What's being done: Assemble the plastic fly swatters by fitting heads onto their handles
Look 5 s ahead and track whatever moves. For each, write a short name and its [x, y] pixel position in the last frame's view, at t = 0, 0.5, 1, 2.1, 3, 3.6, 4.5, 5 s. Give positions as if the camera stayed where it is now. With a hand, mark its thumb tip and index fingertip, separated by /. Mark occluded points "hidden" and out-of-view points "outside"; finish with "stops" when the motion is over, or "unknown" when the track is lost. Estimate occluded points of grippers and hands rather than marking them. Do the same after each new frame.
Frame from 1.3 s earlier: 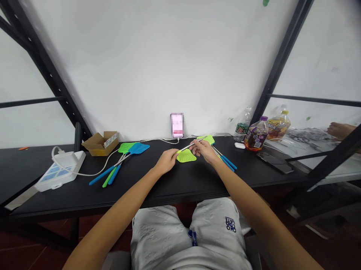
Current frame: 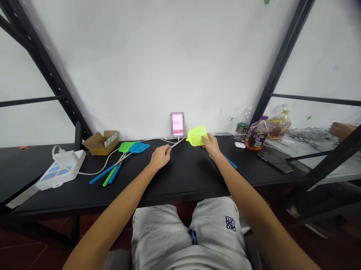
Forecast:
metal swatter rod: [177, 143] [178, 144] [178, 148] [210, 149] [208, 150] [208, 150] [208, 150] hidden
blue swatter head: [139, 148] [139, 148] [139, 148] [141, 147] [150, 135] [186, 151] [189, 154] [190, 155]
blue swatter handle: [102, 175] [102, 175] [102, 175] [101, 175] [111, 166] [146, 166] [160, 161] [176, 154]
metal swatter rod: [122, 159] [122, 159] [122, 159] hidden hidden hidden hidden [190, 145]
left hand: [170, 150]/[171, 152] [171, 151]/[172, 153] [171, 153]/[172, 156] [139, 149]/[134, 147] [141, 147]/[142, 144] [173, 157]/[173, 161] [183, 155]/[187, 149] [182, 152]/[182, 155]
right hand: [201, 135]/[201, 138] [200, 135]/[200, 136] [199, 138]/[199, 139] [210, 145]/[211, 147] [209, 141]/[209, 144] [192, 147]/[193, 148] [182, 152]/[185, 157] [189, 141]/[190, 146]

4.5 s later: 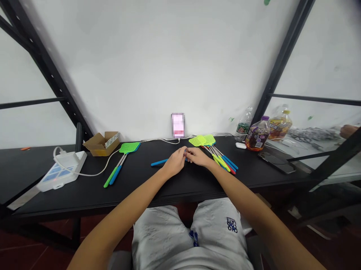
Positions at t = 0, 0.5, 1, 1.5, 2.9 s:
blue swatter handle: [162, 162] [178, 155] [171, 153] [173, 155] [159, 159]
metal swatter rod: hidden [192, 146] [206, 140] [197, 142] [178, 144]
left hand: [184, 156]/[188, 149] [183, 153]/[184, 156] [176, 151]/[176, 154] [178, 154]/[179, 156] [172, 149]/[174, 151]
right hand: [184, 153]/[187, 158] [191, 142]/[192, 147] [208, 131]/[208, 140] [197, 138]/[196, 143] [191, 149]/[194, 149]

